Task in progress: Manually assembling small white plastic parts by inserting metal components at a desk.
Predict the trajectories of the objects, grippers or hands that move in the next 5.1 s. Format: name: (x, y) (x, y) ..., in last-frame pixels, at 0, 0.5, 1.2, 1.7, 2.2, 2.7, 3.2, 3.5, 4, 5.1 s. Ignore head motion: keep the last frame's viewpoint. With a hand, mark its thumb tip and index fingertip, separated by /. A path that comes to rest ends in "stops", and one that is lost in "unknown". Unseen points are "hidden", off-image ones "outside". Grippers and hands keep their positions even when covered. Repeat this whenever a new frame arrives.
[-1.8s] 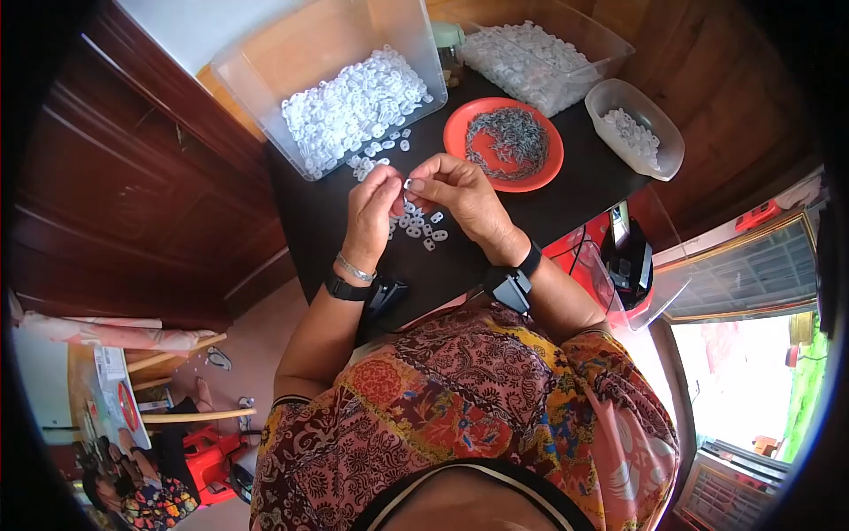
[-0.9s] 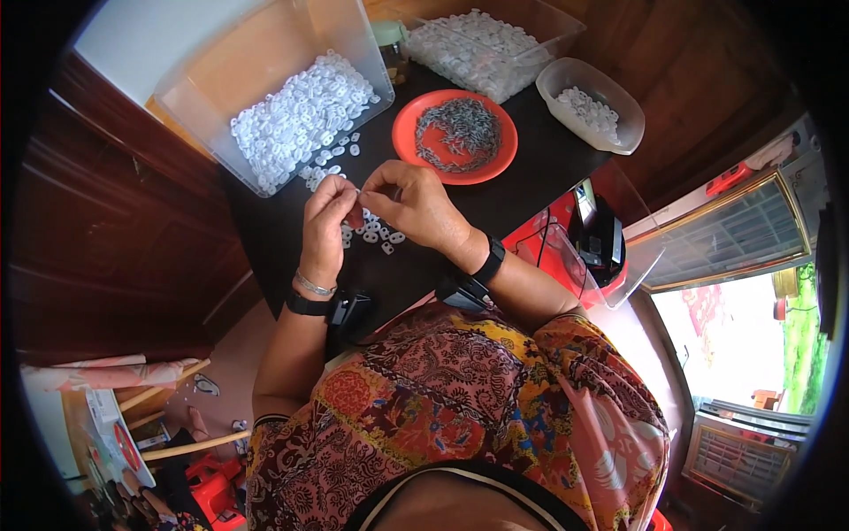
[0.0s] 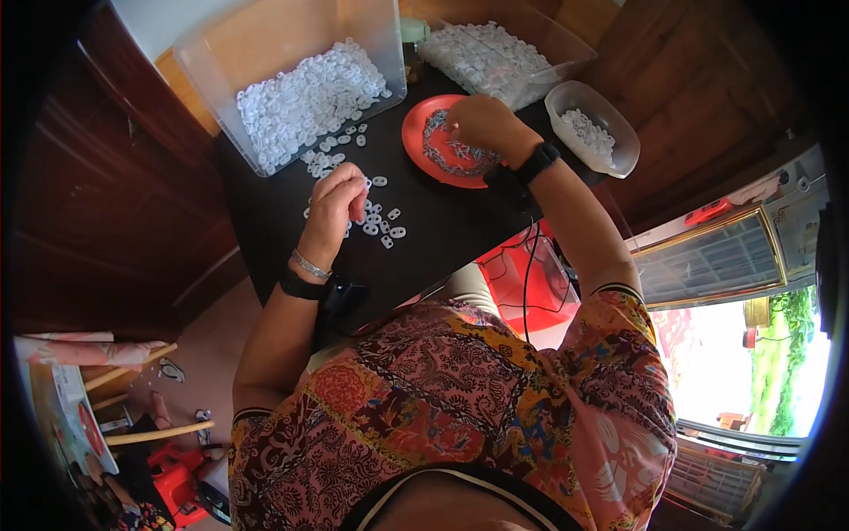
right hand: (457, 134)/(456, 130) (451, 135)/(453, 134) (461, 121)/(464, 121) (384, 147)/(383, 156) (372, 157)/(376, 169) (456, 110)/(454, 109) (434, 156)/(428, 149) (475, 143)/(472, 142) (446, 132)/(445, 132) (389, 154)/(388, 160)

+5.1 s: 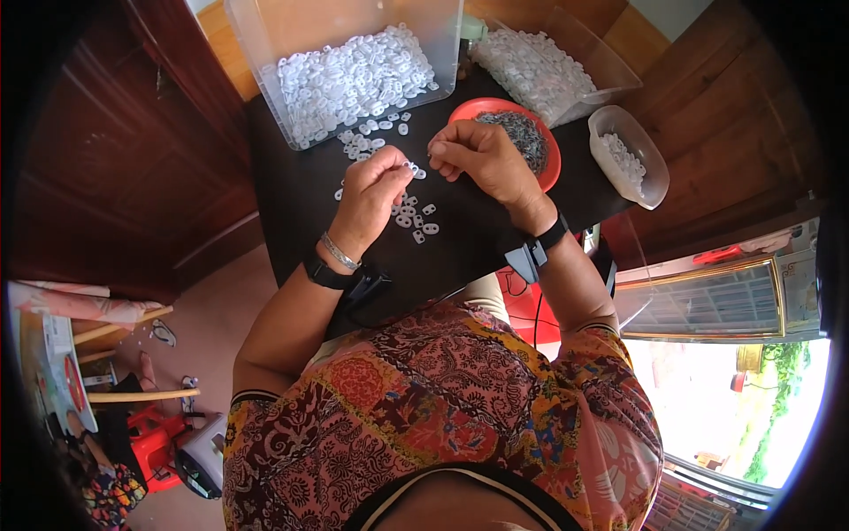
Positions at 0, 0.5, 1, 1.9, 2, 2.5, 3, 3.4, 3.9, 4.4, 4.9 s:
white plastic two-hole base: (413, 167) (414, 169) (414, 171) (413, 174) (412, 174) (385, 150) (391, 154) (396, 155) (376, 133) (428, 39) (411, 27)
white oval plastic cover: (419, 174) (419, 174) (419, 174) (419, 174) (419, 174) (419, 174) (417, 173) (413, 162) (385, 133) (463, 7) outside
small metal pin: (430, 157) (417, 164) (417, 167) (413, 170) (412, 168) (386, 144) (393, 146) (397, 147) hidden hidden hidden
left hand: (407, 170)/(406, 180) (411, 172)/(409, 183) (412, 173)/(410, 185) (409, 176)/(408, 186) (409, 174)/(407, 186) (382, 150)/(385, 165) (388, 154)/(386, 168) (390, 153)/(392, 169) (368, 128)/(375, 141) (426, 39)/(429, 54) (409, 27)/(412, 44)
right hand: (436, 148)/(433, 154) (420, 158)/(418, 163) (420, 162)/(418, 166) (420, 166)/(420, 170) (420, 166)/(420, 170) (435, 188)/(431, 181) (425, 167)/(425, 160) (423, 164)/(420, 160) (386, 141)/(377, 135) (462, 17)/(452, 22) (444, 2)/outside

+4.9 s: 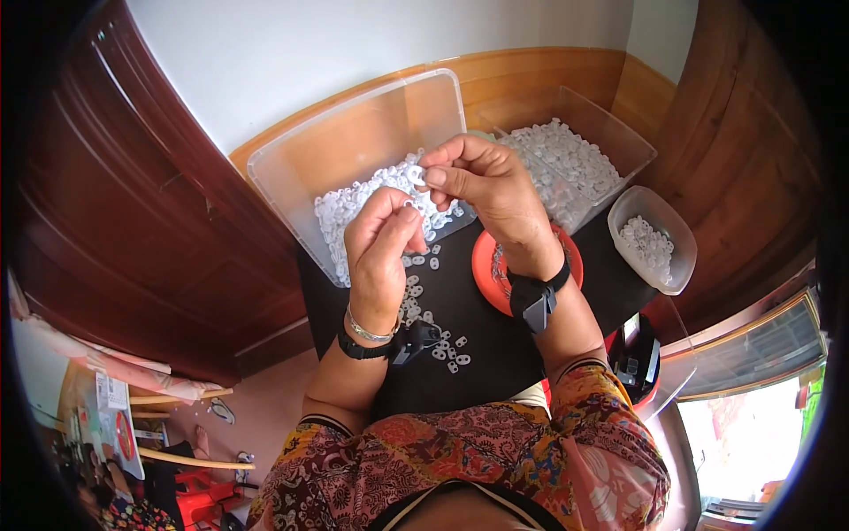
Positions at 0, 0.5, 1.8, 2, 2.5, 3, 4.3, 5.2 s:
white plastic two-hole base: (410, 206) (385, 179) (401, 200) (402, 199) (404, 202) (408, 203) (405, 215) (402, 212)
white oval plastic cover: (421, 179) (441, 156) (411, 182) (409, 187) (404, 192) (408, 194) (406, 209) (402, 205)
left hand: (407, 208)/(415, 221) (384, 183)/(387, 198) (402, 202)/(399, 216) (402, 202)/(398, 217) (397, 200)/(410, 208) (395, 188)/(408, 205) (389, 198)/(397, 222) (375, 202)/(390, 223)
right hand: (434, 173)/(427, 167) (457, 158)/(452, 151) (425, 179)/(419, 173) (423, 184)/(419, 177) (409, 220)/(409, 188) (415, 216)/(413, 191) (400, 225)/(399, 202) (395, 226)/(397, 206)

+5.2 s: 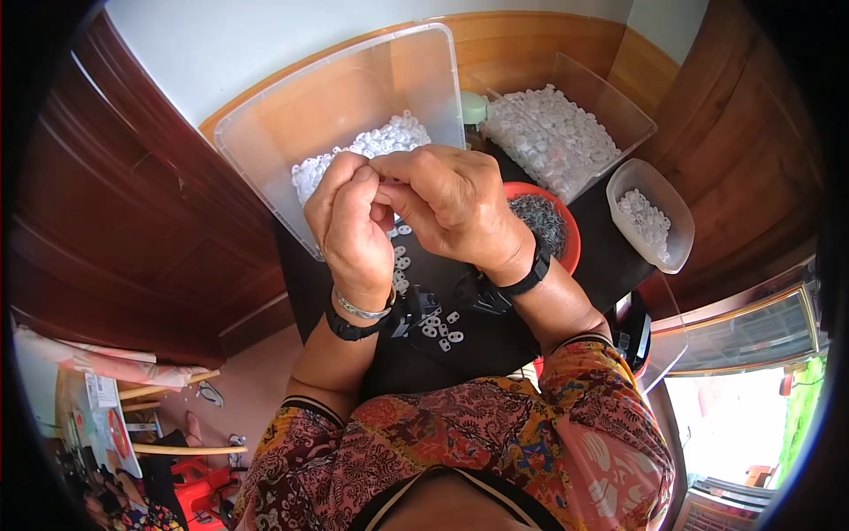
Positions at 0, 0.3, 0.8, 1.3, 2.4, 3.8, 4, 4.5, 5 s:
white plastic two-hole base: (422, 219) (422, 219) (422, 219) (413, 223) (385, 175) (364, 171) (357, 171) (352, 170) (349, 172)
left hand: (359, 167)/(376, 191) (364, 163)/(383, 174) (232, 172)/(265, 175) (198, 194)/(237, 183) (351, 150)/(371, 155) (336, 151)/(361, 149) (328, 152)/(355, 149) (325, 152)/(349, 150) (319, 154)/(346, 152)
right hand: (382, 195)/(386, 172) (387, 192)/(383, 160) (581, 69)/(582, 59) (429, 211)/(429, 209) (425, 163)/(424, 161) (501, 244)/(495, 244) (512, 238)/(505, 238) (497, 243)/(497, 240) (526, 223)/(525, 220)

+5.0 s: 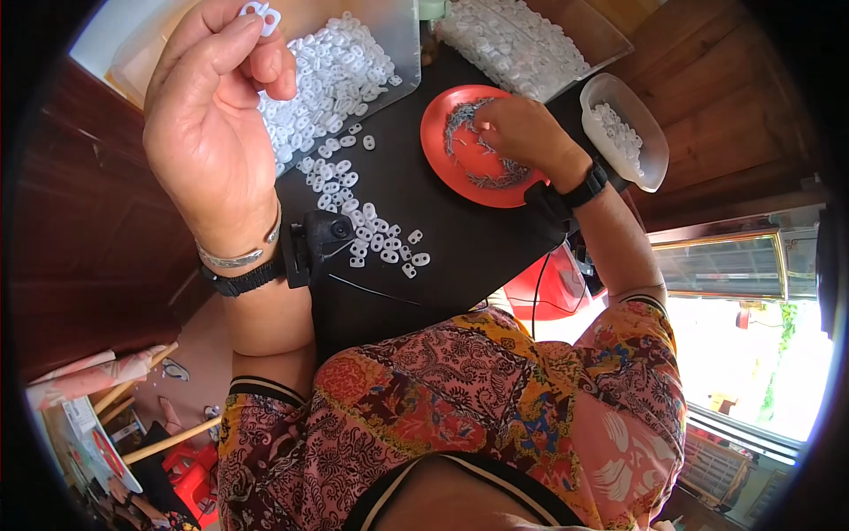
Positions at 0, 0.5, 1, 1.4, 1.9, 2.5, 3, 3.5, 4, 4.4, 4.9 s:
white plastic two-hole base: (260, 17) (264, 16) (331, 21) (357, 22) (369, 25) (371, 25) (366, 24) (380, 28) (397, 46) (343, 25) (260, 6)
small metal pin: hidden hidden hidden (423, 11) (382, 14) (383, 17) (388, 26) (392, 33) (404, 43) (349, 15) outside
left hand: (221, 34)/(262, 27) (224, 30)/(263, 27) (315, 23)/(335, 41) (358, 23)/(354, 55) (368, 29)/(359, 55) (371, 29)/(362, 53) (366, 26)/(366, 51) (380, 28)/(377, 59) (395, 54)/(386, 77) (394, 42)/(388, 62) (241, 8)/(278, 12)
right hand: (488, 130)/(487, 127) (472, 131)/(473, 127) (476, 75)/(466, 70) outside/(430, 11) outside/(390, 17) (400, 5)/(395, 20) (408, 11)/(392, 9) (404, 40)/(403, 44) (413, 35)/(416, 43) (411, 27)/(419, 27) (371, 128)/(380, 120)

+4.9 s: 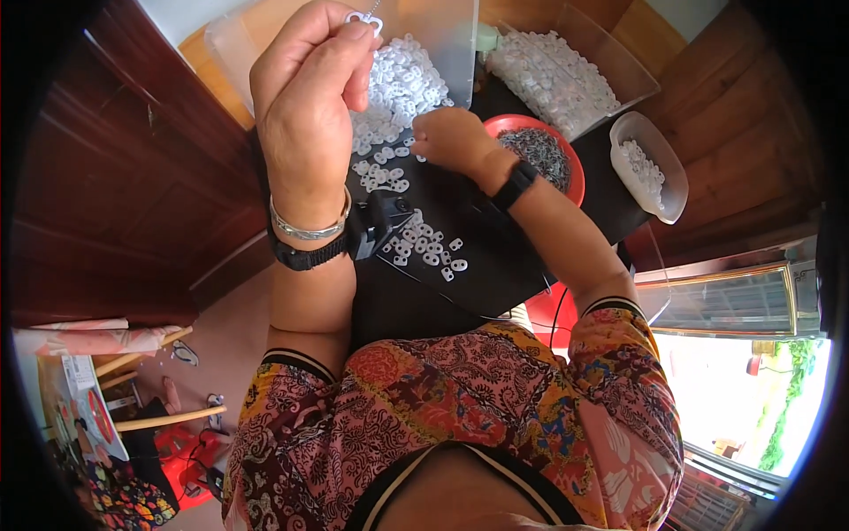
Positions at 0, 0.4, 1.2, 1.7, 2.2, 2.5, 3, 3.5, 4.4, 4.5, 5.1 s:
white plastic two-hole base: (363, 24) (354, 22) (401, 32) (380, 27) (374, 30) (396, 40) (415, 49) (416, 48) (425, 55) (419, 57) hidden
white oval plastic cover: (421, 155) (421, 130) (423, 45) (402, 37) (428, 17) (462, 6) (445, 20) (427, 28) (427, 48) (422, 49) hidden
left hand: (350, 22)/(375, 33) (335, 24)/(362, 32) (381, 37)/(403, 49) (373, 29)/(392, 42) (365, 31)/(380, 48) (393, 38)/(405, 63) (412, 52)/(418, 74) (416, 52)/(418, 75) (407, 33)/(431, 62) (401, 34)/(426, 63) (376, 54)/(405, 80)
right hand: (417, 145)/(425, 139) (421, 144)/(426, 139) (445, 51)/(444, 26) (414, 47)/(410, 24) (430, 30)/(434, 10) (478, 11)/outside (464, 22)/(448, 10) (447, 38)/(432, 20) (420, 76)/(417, 31) (419, 75)/(418, 31) (409, 82)/(410, 45)

